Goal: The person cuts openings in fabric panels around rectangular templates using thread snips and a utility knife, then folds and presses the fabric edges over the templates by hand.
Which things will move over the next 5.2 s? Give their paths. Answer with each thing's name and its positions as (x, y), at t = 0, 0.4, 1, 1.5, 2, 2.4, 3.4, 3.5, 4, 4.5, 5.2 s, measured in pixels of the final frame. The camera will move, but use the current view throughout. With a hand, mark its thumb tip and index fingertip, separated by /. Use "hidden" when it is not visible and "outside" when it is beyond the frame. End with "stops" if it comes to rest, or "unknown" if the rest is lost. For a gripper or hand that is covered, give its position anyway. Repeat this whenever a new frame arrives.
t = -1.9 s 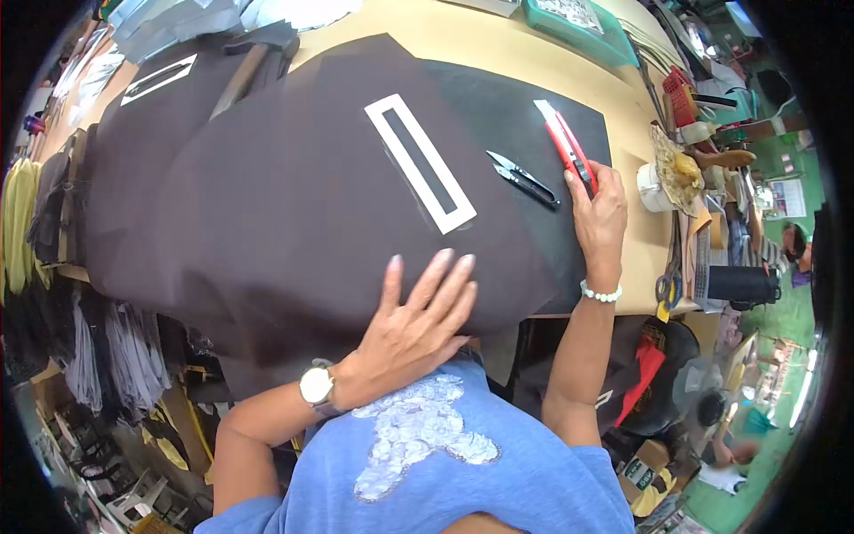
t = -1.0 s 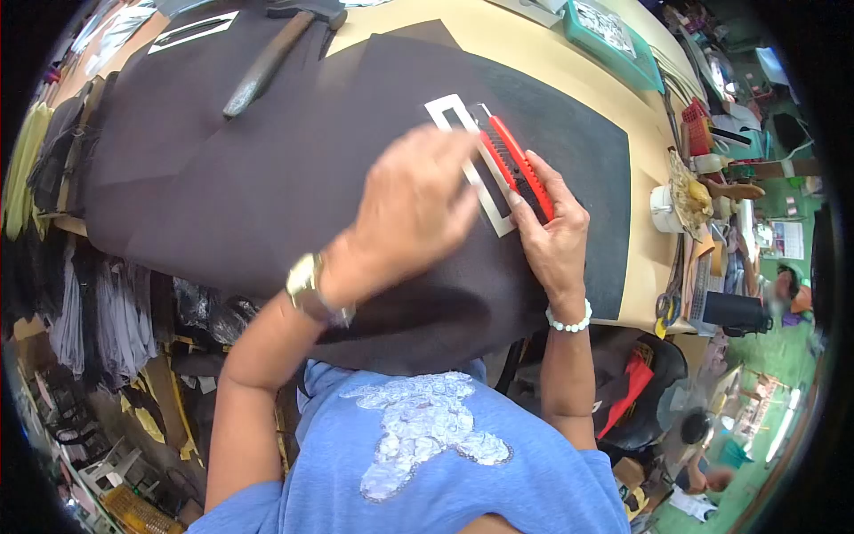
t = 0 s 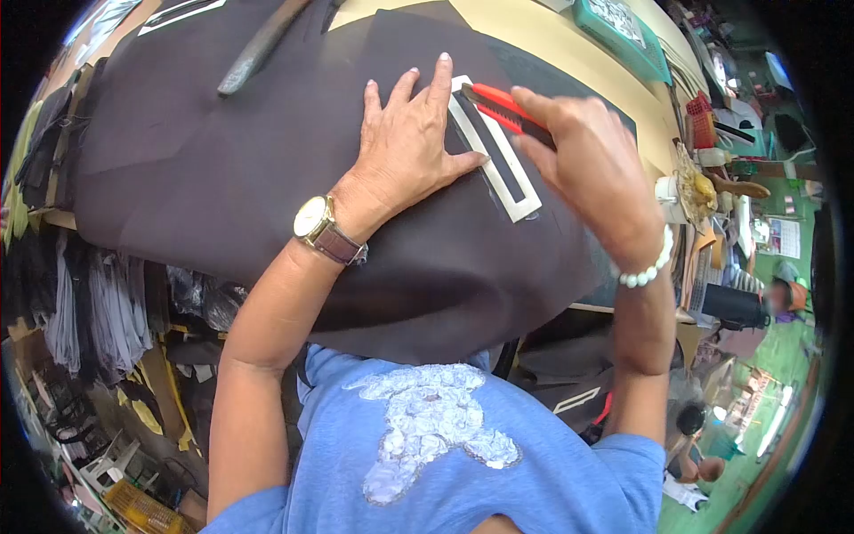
red utility knife: (507, 111) (510, 116) (554, 213) (619, 177) (615, 158) stops
black thread snips: (575, 172) (575, 172) (575, 172) (575, 172) (575, 172) (600, 152) (531, 247) (531, 251) (527, 250) (517, 251) (531, 253)
dark brown fabric panel with templates: (354, 194) (354, 194) (354, 194) (354, 194) (444, 189) (443, 209) (466, 244) (467, 248) (466, 271) (477, 267) (482, 208)
left hand: (479, 157)/(443, 61) (480, 159)/(444, 64) (479, 157)/(444, 62) (329, 80)/(281, 38) (347, 32)/(352, 56) (377, 85)/(375, 96) (513, 174)/(499, 161) (510, 181)/(512, 174) (507, 206)/(511, 195) (504, 201)/(508, 201) (515, 225)/(519, 221)
right hand: (536, 134)/(526, 102) (538, 125)/(529, 112) (579, 257)/(573, 207) (629, 208)/(629, 194) (586, 173)/(608, 146) (597, 164)/(598, 150) (546, 234)/(537, 229) (544, 239)/(537, 234) (540, 240)/(542, 236) (532, 266)/(529, 262) (546, 260)/(547, 259)

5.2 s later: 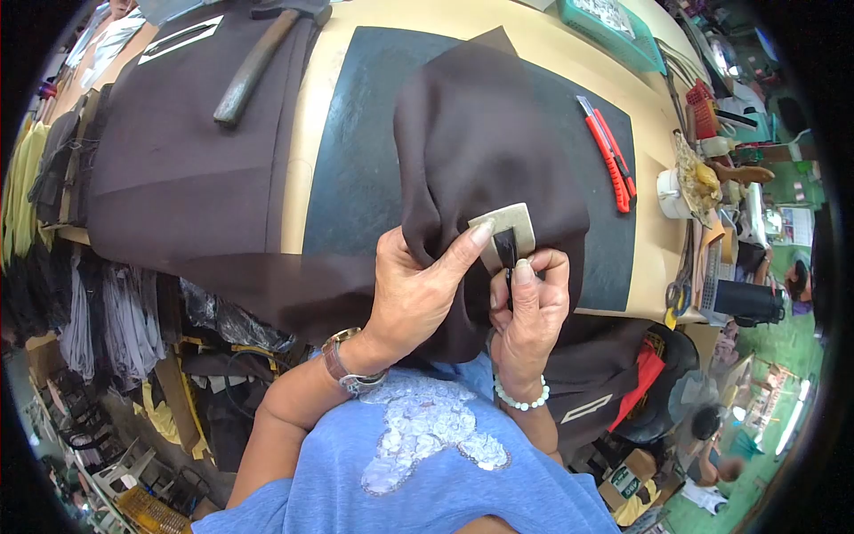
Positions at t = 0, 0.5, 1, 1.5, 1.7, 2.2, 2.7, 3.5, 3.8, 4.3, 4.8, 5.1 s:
black thread snips: (508, 256) (508, 260) (521, 291) (535, 236) (555, 203) (474, 291) (559, 209) (503, 262) (508, 256) (510, 253) (497, 264) (502, 266)
dark brown fabric panel with templates: (460, 214) (462, 203) (456, 209) (446, 229) (441, 217) (394, 313) (70, 232) (312, 208) (314, 205) (311, 207) (321, 206) (322, 198)
left hand: (482, 227)/(489, 224) (480, 222)/(490, 218) (480, 220)/(488, 213) (476, 230)/(490, 222) (475, 222)/(487, 210) (371, 273)/(481, 155) unknown
right hand: (523, 262)/(528, 262) (520, 264)/(524, 263) (520, 274)/(516, 235) (496, 231)/(509, 218) (515, 190)/(521, 179) (478, 280)/(469, 253) (570, 220)/(560, 189) (521, 245)/(507, 231) (524, 232)/(517, 227) (518, 235)/(524, 232) (518, 268)/(512, 265) (525, 257)/(525, 252)

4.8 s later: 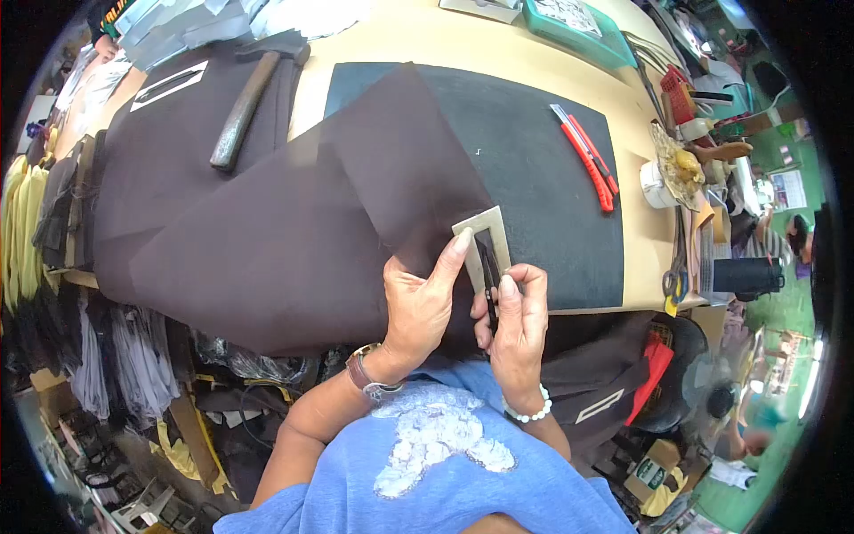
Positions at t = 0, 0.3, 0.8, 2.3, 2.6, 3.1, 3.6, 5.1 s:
black thread snips: (488, 278) (492, 278) (518, 290) (551, 232) stops
dark brown fabric panel with templates: (320, 240) (321, 233) (324, 239) (314, 221) (268, 259) (321, 285) (324, 282) (298, 276)
left hand: (462, 236)/(467, 233) (462, 244)/(470, 248) (462, 240)/(468, 233) (424, 203)/(425, 185) (362, 200)/(315, 153) (438, 265)/(441, 258) (430, 260)/(439, 255) (383, 220)/(389, 146)
right hand: (507, 278)/(502, 276) (511, 268)/(512, 263) (529, 270)/(536, 261) (479, 283)/(497, 237) (473, 284)/(495, 245) (470, 283)/(484, 256) (483, 298)/(500, 264) (411, 191)/(437, 122)

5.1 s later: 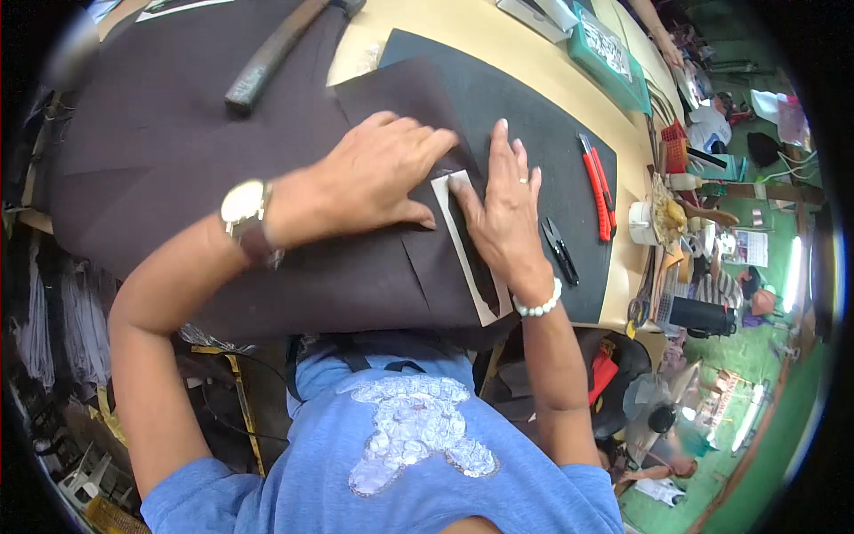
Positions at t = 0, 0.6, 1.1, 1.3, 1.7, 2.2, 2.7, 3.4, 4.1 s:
dark brown fabric panel with templates: (314, 254) (324, 163) (391, 148) (379, 167) (369, 166) (377, 162) (378, 163) (353, 170) (345, 168)
left hand: (423, 210)/(457, 138) (468, 321)/(487, 267) (310, 269)/(326, 258) (379, 295)/(399, 273) (494, 242)/(498, 232) (498, 228)/(494, 226) (470, 251)/(482, 239) (426, 264)/(427, 253) (394, 276)/(382, 244)
right hand: (453, 186)/(498, 127) outside (610, 176)/(626, 162) (596, 219)/(611, 213) (526, 242)/(534, 223) (527, 243)/(535, 225) (527, 258)/(526, 239) (503, 233)/(523, 188) (415, 258)/(427, 197)

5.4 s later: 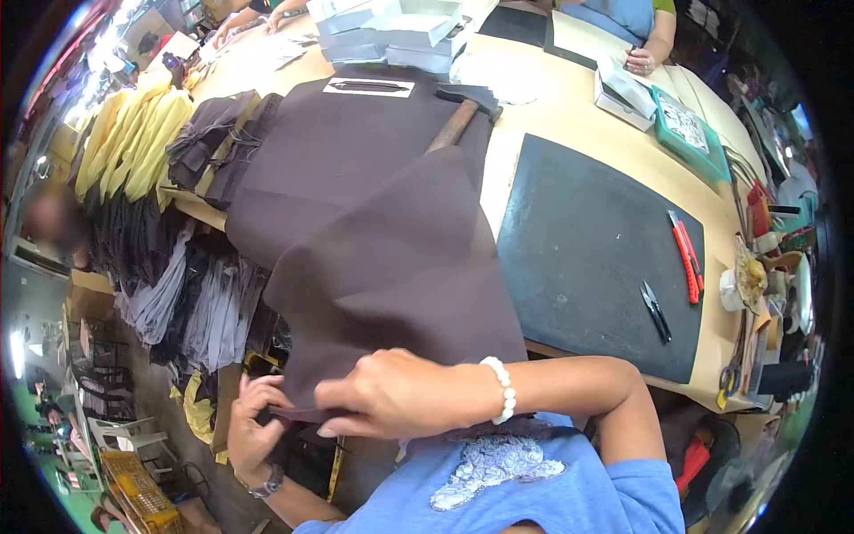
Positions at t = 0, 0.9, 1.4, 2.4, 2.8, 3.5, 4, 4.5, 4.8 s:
dark brown fabric panel with templates: (394, 287) (322, 220) (365, 162) (394, 207) stops
wooden-handled hammer: (455, 124) (455, 124) hidden hidden (485, 135) (419, 149) (456, 143) (459, 133) (459, 133)
left hand: (290, 418)/(287, 410) (250, 122)/(242, 114) (325, 68)/(305, 39) (408, 82)/(379, 75) (418, 86)/(384, 81) (424, 89)/(390, 79) unknown
right hand: (337, 434)/(343, 401) (415, 145)/(413, 138) (461, 91)/(477, 75) (481, 99)/(481, 76) (519, 108)/(516, 76) (460, 101)/(447, 60) (506, 102)/(491, 64) (591, 165)/(602, 129) (692, 382)/(713, 380)

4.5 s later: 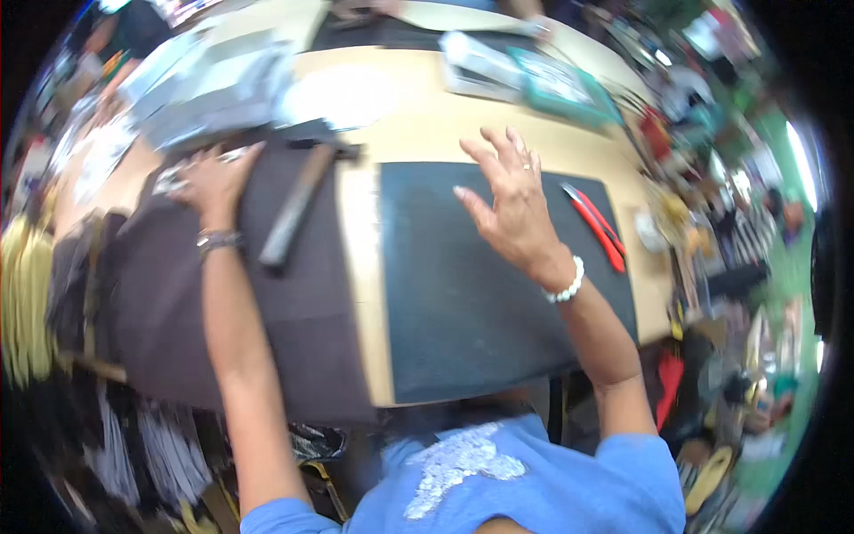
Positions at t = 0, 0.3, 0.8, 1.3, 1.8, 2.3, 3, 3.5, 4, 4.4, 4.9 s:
black thread snips: (590, 308) (590, 308) (590, 308) (590, 308) (590, 308) (590, 308) (590, 308) (590, 308) (585, 300) (627, 289) (504, 345)
dark brown fabric panel with templates: hidden (648, 420) (617, 417) (641, 405) (683, 333) (584, 384) (264, 509) (398, 368) (480, 331) (466, 325) (460, 323)
left hand: (258, 149)/(216, 146) (243, 152)/(213, 140) (210, 157)/(223, 130) (344, 172)/(311, 121) (549, 434)/(574, 365) (436, 525)/(441, 486) unknown
right hand: (466, 191)/(470, 140) (643, 346)/(664, 335) (635, 404)/(646, 419) (678, 423)/(673, 412) (667, 395)/(657, 332) (563, 492)/(574, 472) outside (541, 402)/(545, 381) (596, 313)/(608, 298) (633, 308)/(634, 305) (527, 362)/(526, 347)

